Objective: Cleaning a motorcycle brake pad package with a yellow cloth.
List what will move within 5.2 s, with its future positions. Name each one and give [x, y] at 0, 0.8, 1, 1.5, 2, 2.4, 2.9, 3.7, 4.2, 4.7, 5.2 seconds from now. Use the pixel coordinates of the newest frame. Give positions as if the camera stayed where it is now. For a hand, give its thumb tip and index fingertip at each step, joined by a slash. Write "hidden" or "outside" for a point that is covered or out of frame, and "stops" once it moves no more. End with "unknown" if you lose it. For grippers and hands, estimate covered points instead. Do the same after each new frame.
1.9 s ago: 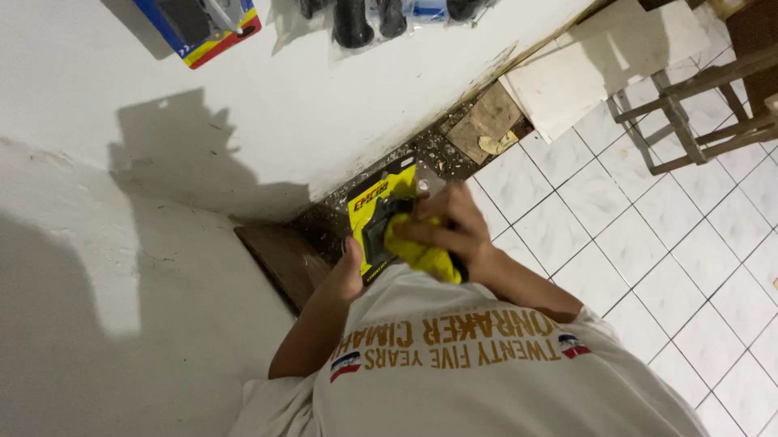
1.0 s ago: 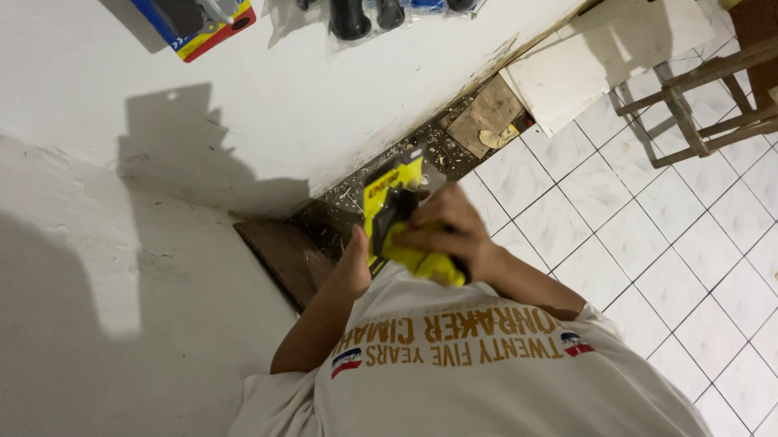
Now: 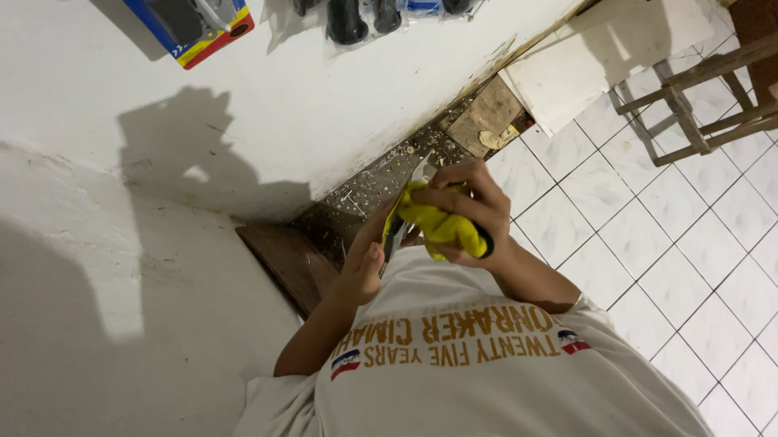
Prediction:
yellow and black brake pad package: [396, 218] [398, 220] [400, 216] [395, 221] [395, 224] [400, 231] [400, 230] [401, 205] [398, 202] [397, 211] [399, 221]
yellow cloth: [444, 223] [449, 221] [431, 249] [456, 216] [458, 221] [464, 219] [456, 230] [414, 261] [422, 231] [423, 240] [448, 212]
left hand: [374, 242]/[406, 196] [374, 251]/[402, 198] [373, 251]/[400, 203] [361, 259]/[391, 208] [368, 261]/[397, 206] [369, 264]/[403, 215] [368, 259]/[413, 229] [371, 220]/[404, 210] [387, 226]/[410, 208] [376, 229]/[406, 218] [379, 225]/[412, 215]
right hand: [423, 239]/[421, 192] [438, 239]/[427, 193] [426, 271]/[406, 225] [443, 222]/[433, 184] [445, 237]/[431, 193] [450, 232]/[440, 189] [442, 254]/[430, 202] [403, 268]/[393, 246] [403, 248]/[400, 205] [413, 260]/[404, 218] [435, 225]/[426, 182]

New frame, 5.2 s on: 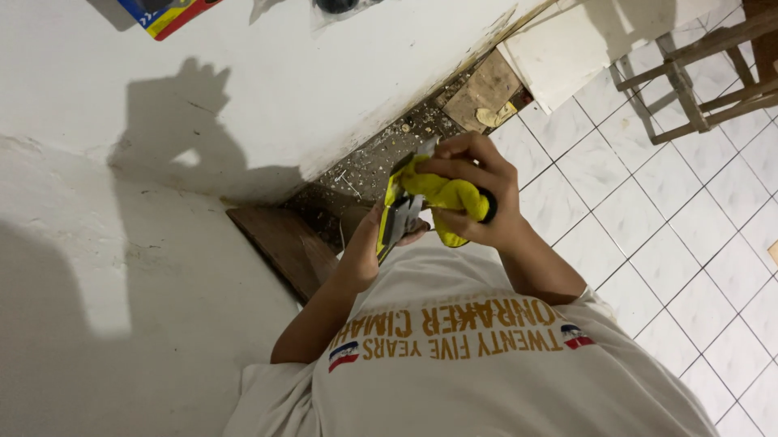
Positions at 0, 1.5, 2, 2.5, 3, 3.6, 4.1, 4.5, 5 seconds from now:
yellow and black brake pad package: [397, 206] [343, 179] [325, 185] [346, 193] [356, 191] [367, 187] [365, 183] [365, 173] [371, 176]
yellow cloth: [450, 199] [406, 226] [408, 187] [415, 178] [420, 192] [432, 180] [423, 204] [402, 220] [406, 202]
left hand: [376, 210]/[410, 199] [318, 209]/[354, 151] [360, 231]/[334, 212] [333, 227]/[346, 206] [323, 217]/[358, 199] [338, 213]/[362, 192] [345, 227]/[356, 222] [338, 218]/[348, 224] [341, 214]/[365, 211]
right hand: [436, 214]/[427, 167] [401, 245]/[386, 207] [407, 196]/[390, 157] [405, 199]/[395, 149] [405, 203]/[400, 162] [421, 199]/[409, 149] [393, 219]/[398, 179] [390, 231]/[378, 201] [395, 223]/[384, 177]

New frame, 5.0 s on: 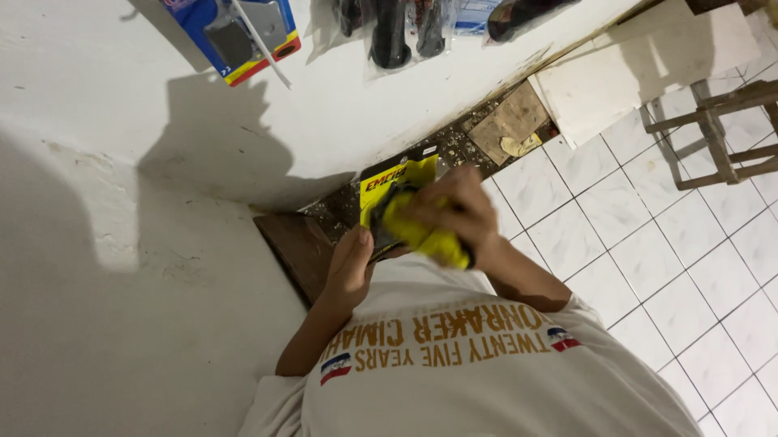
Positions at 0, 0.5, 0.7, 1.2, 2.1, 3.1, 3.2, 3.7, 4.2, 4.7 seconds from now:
yellow cloth: [427, 233] [430, 232] [437, 215] [419, 242] [435, 215] [430, 215] [424, 229] [415, 252] [415, 255] [424, 229]
left hand: [364, 236]/[387, 234] [370, 235]/[397, 225] [377, 228]/[398, 207] [375, 233]/[396, 208] [362, 243]/[372, 244] [359, 228]/[389, 213] [357, 228]/[390, 207] [368, 233]/[388, 211] [385, 259]/[383, 231] [392, 262]/[375, 224]
right hand: [416, 251]/[408, 209] [422, 251]/[414, 214] [426, 237]/[417, 186] [412, 267]/[398, 218] [422, 240]/[416, 190] [401, 234]/[412, 188] [409, 243]/[403, 208] [406, 265]/[396, 233] [404, 271]/[394, 233] [407, 244]/[403, 203]

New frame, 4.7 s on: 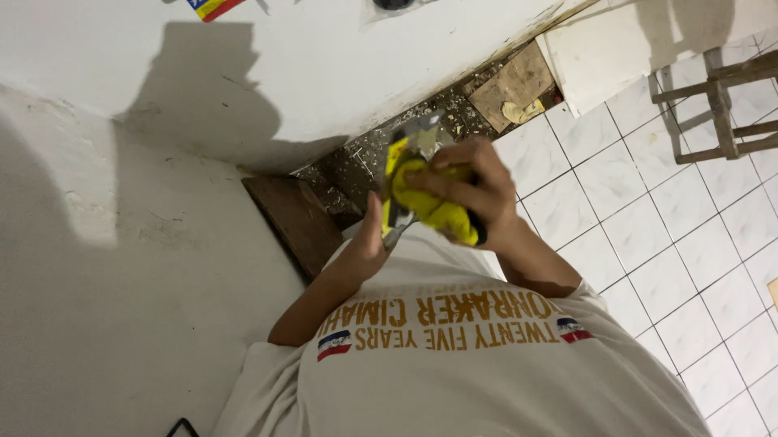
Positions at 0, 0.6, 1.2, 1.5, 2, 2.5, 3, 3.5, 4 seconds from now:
yellow and black brake pad package: [404, 174] [402, 177] [378, 173] [376, 170] [351, 167] [370, 170] [392, 185] stops
yellow cloth: [435, 205] [416, 245] [414, 251] [410, 249] [431, 224] [430, 226] [442, 216] stops
left hand: [391, 235]/[375, 194] [375, 190]/[398, 149] [345, 198]/[403, 157] [333, 201]/[394, 148] [314, 207]/[374, 135] [365, 217]/[384, 209] [381, 231]/[396, 215] [370, 230]/[377, 244] [376, 225]/[403, 198]
right hand: [416, 221]/[414, 176] [415, 247]/[395, 227] [406, 253]/[393, 234] [401, 256]/[387, 235] [413, 238]/[406, 210] [404, 230]/[402, 199] [416, 228]/[416, 187] [423, 232]/[418, 197] [426, 238]/[417, 201]

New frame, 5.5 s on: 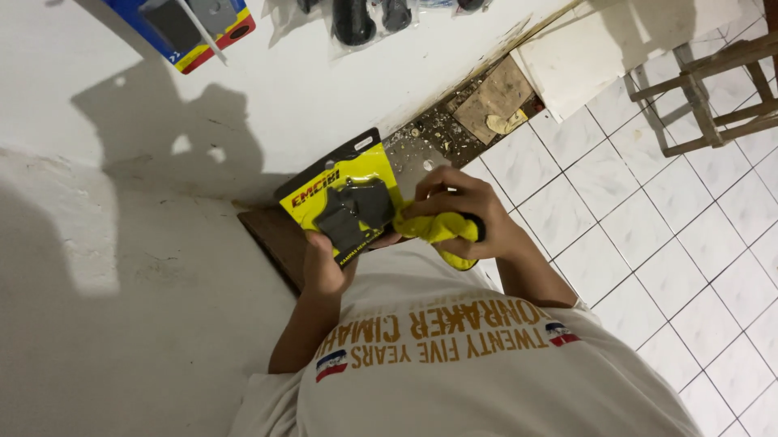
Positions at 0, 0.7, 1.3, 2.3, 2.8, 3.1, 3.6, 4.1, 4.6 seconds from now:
yellow and black brake pad package: [345, 200] [372, 203] [350, 190] [348, 188] [382, 202] [374, 201] [385, 202] [399, 217] [396, 209]
yellow cloth: [442, 231] [452, 213] [433, 215] [435, 209] [433, 218] [416, 254] [419, 230] [437, 212] [404, 271]
left hand: [311, 238]/[369, 192] [337, 231]/[361, 229] [339, 232]/[354, 212] [340, 236]/[347, 213] [358, 234]/[353, 251] [349, 230]/[350, 244] [360, 226]/[351, 254] [372, 236]/[376, 251] [339, 223]/[403, 216]
right hand: [438, 247]/[413, 214] [442, 223]/[427, 183] [421, 229]/[415, 183] [418, 215]/[419, 176] [425, 244]/[417, 189] [408, 266]/[395, 237] [408, 246]/[401, 207] [423, 231]/[415, 183] [391, 275]/[378, 256]

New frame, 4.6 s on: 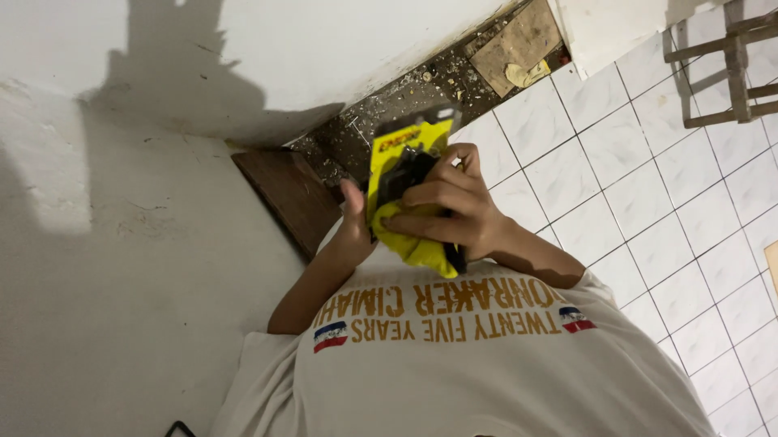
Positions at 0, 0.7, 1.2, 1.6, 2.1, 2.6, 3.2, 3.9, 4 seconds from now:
yellow and black brake pad package: [407, 170] [401, 175] [402, 176] [402, 176] [401, 173] [401, 167] [400, 169] [400, 138] [419, 136]
yellow cloth: [417, 243] [433, 212] [435, 205] [435, 200] [424, 207] [417, 226] [425, 207] [418, 212] [424, 212]
left hand: [344, 181]/[415, 178] [375, 190]/[410, 159] [381, 188]/[402, 156] [381, 208]/[394, 176] [395, 227]/[379, 182] [397, 228]/[371, 184] [388, 203]/[396, 173] [383, 202]/[353, 171] [386, 198]/[374, 175]
right hand: [402, 245]/[390, 224] [416, 234]/[409, 189] [408, 214]/[411, 176] [410, 216]/[412, 169] [413, 233]/[405, 180] [399, 245]/[397, 209] [413, 235]/[409, 188] [399, 227]/[397, 191] [403, 219]/[402, 185]

